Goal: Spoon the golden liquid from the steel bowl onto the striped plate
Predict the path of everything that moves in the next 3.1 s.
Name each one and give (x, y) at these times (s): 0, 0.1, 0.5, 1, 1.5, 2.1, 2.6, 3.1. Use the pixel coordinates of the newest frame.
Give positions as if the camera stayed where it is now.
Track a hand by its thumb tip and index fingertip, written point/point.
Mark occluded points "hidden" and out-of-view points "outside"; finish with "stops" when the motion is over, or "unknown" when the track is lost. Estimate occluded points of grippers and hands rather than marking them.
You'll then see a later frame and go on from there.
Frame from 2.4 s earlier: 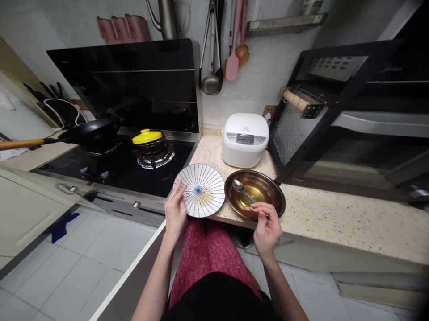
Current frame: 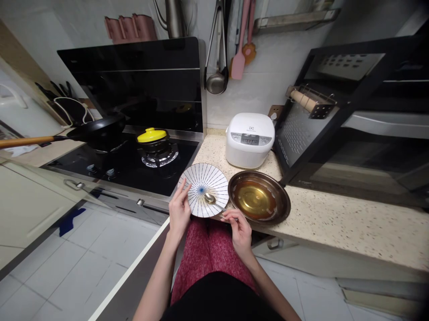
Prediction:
small metal spoon: (215, 202) (215, 202) (215, 202) (214, 201) (228, 197) (251, 197) (243, 201) (233, 197)
right hand: (231, 216)/(224, 222) (232, 216)/(224, 222) (231, 217)/(223, 222) (232, 217)/(224, 222) (249, 214)/(241, 219) (265, 213)/(257, 215) (248, 224)/(239, 226) (250, 221)/(242, 224)

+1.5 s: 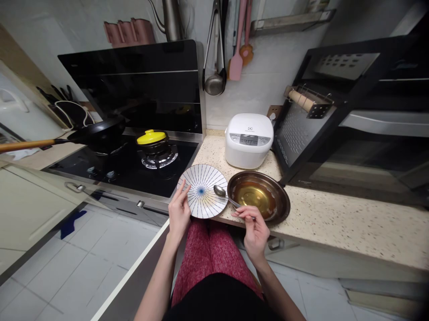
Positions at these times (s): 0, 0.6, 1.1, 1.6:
small metal spoon: (227, 198) (250, 198) (242, 201) (232, 198)
right hand: (248, 214)/(240, 220) (264, 214)/(256, 215) (248, 224)/(238, 226) (249, 222)/(241, 225)

